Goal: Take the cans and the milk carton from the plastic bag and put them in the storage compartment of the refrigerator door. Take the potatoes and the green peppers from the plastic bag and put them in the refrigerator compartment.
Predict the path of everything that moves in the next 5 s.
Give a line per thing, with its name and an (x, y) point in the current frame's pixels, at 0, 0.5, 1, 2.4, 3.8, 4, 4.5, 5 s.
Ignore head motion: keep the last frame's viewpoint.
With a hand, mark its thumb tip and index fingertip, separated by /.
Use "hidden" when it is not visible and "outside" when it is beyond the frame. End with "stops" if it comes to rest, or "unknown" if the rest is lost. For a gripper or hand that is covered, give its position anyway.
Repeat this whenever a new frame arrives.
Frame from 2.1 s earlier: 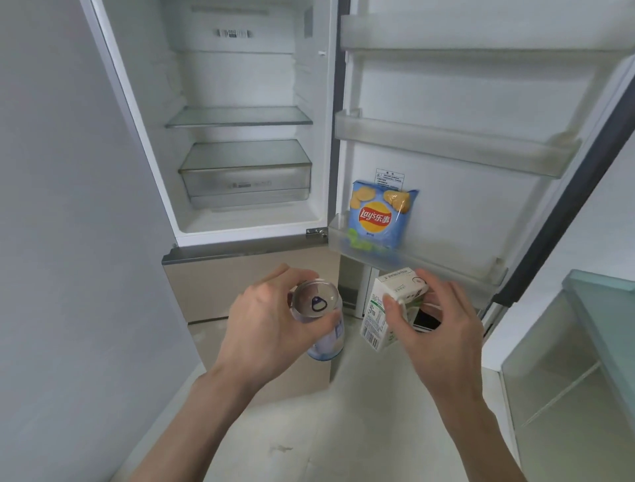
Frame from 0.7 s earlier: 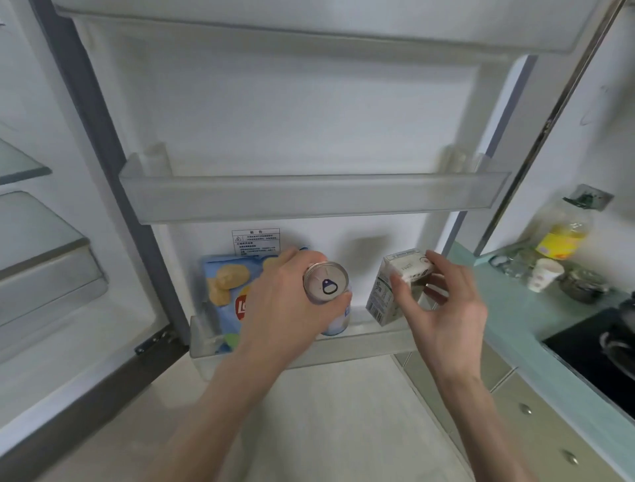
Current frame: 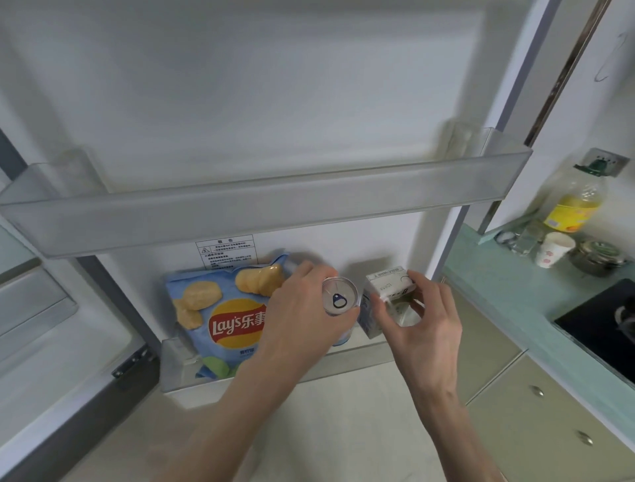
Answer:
blue drink can: (338, 309) (354, 312) (353, 311) (372, 358) hidden hidden hidden hidden
small white milk carton: (386, 299) (393, 303) (395, 305) (429, 356) hidden hidden hidden hidden
left hand: (361, 307)/(341, 282) (370, 306)/(351, 282) (369, 306)/(347, 277) outside unknown
right hand: (374, 296)/(405, 274) (373, 306)/(408, 284) (376, 313)/(411, 296) outside unknown

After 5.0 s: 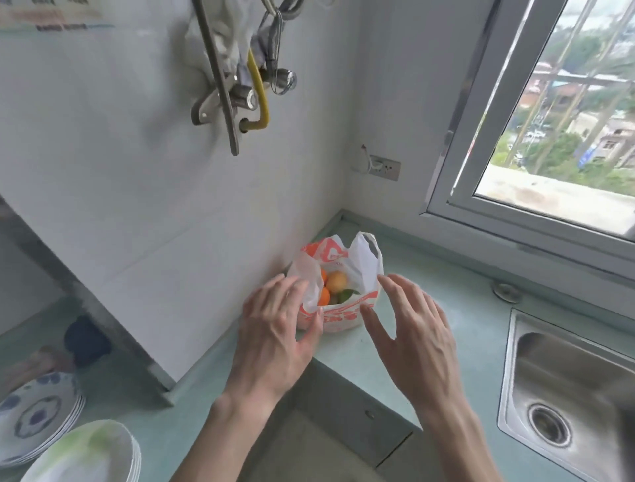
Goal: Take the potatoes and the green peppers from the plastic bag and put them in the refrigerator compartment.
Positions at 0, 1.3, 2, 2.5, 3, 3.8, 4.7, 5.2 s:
yellow potato: (336, 281) (336, 281) (338, 280) (340, 288) (342, 290) (319, 284) (438, 311) (564, 420)
green bell pepper: (343, 296) (343, 296) (344, 291) (344, 295) (350, 286) (360, 279) (517, 355) outside
left hand: (316, 308)/(301, 284) (336, 266)/(338, 260) (334, 278)/(338, 267) (331, 280)/(336, 275) (335, 291)/(340, 282) (326, 294)/(319, 266) (444, 334)/(444, 282) (556, 456)/(592, 387)
right hand: (368, 305)/(383, 280) (340, 265)/(339, 252) (345, 289)/(350, 283) (346, 297)/(348, 286) (351, 291)/(352, 286) (352, 279)/(367, 265) (501, 349)/(551, 345) outside

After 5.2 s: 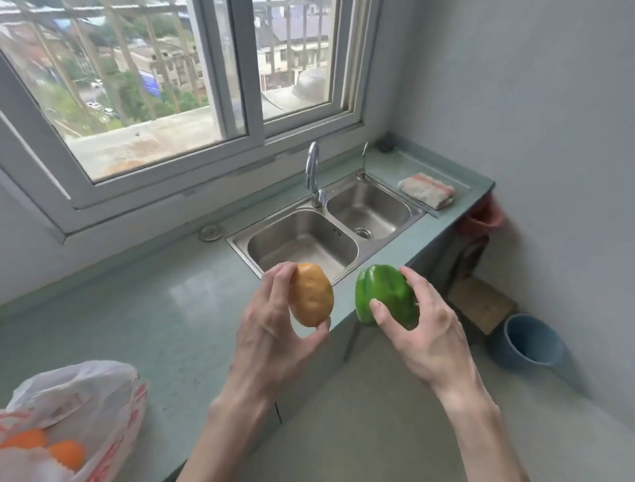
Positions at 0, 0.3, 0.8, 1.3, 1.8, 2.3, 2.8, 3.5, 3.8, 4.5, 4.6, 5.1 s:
yellow potato: (310, 294) (414, 290) outside outside outside outside outside hidden hidden hidden hidden hidden
green bell pepper: (385, 296) (485, 301) outside outside outside outside outside hidden hidden hidden hidden hidden
left hand: (327, 324)/(300, 268) (428, 325)/(409, 262) outside outside outside outside outside unknown
right hand: (374, 302)/(398, 266) (480, 311)/(509, 276) outside outside outside outside outside unknown

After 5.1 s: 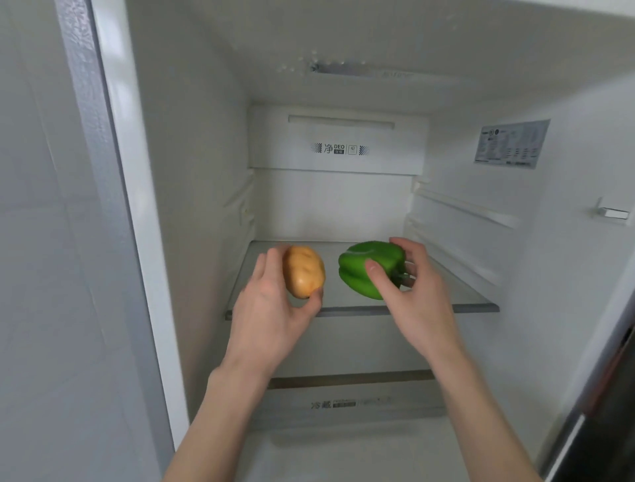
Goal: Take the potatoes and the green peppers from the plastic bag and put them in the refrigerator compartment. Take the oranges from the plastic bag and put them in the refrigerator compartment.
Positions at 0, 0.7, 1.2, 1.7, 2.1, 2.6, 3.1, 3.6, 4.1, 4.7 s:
green bell pepper: (372, 268) (350, 265) (347, 265) (348, 263) (345, 268) (345, 268) (345, 268) hidden hidden hidden
left hand: (321, 292)/(294, 253) (310, 273)/(285, 253) (305, 268)/(284, 250) (307, 271)/(283, 247) (315, 287)/(294, 266) (299, 419)/(259, 375) unknown
right hand: (367, 263)/(387, 240) (355, 257)/(368, 234) (352, 257)/(366, 231) (355, 254)/(373, 226) (378, 288)/(390, 255) (369, 377)/(370, 329) unknown

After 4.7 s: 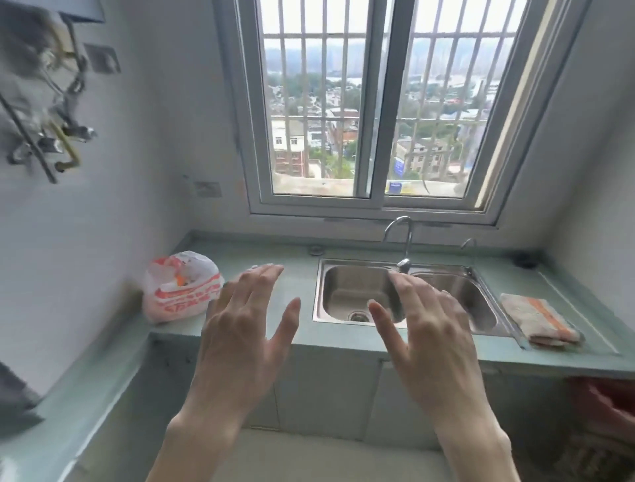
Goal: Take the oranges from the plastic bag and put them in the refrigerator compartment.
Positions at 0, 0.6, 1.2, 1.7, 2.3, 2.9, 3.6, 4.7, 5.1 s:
white and red plastic bag: (183, 287) (183, 287) (183, 287) (183, 287) (188, 280) (199, 291) (186, 290) (192, 288) (191, 299)
left hand: (293, 302)/(279, 272) (175, 288)/(164, 274) (119, 254)/(116, 250) (141, 246)/(141, 247) (154, 248)/(152, 247) (177, 276)/(180, 277) (122, 287)/(113, 262) (159, 271)/(165, 272) (145, 282)/(141, 280)
right hand: (377, 305)/(393, 275) (236, 271)/(247, 249) (154, 248)/(167, 232) (151, 238)/(153, 231) (176, 250)/(178, 244) (198, 244)/(203, 235) (189, 248)/(195, 235) (175, 262)/(173, 255) (178, 269)/(182, 265)

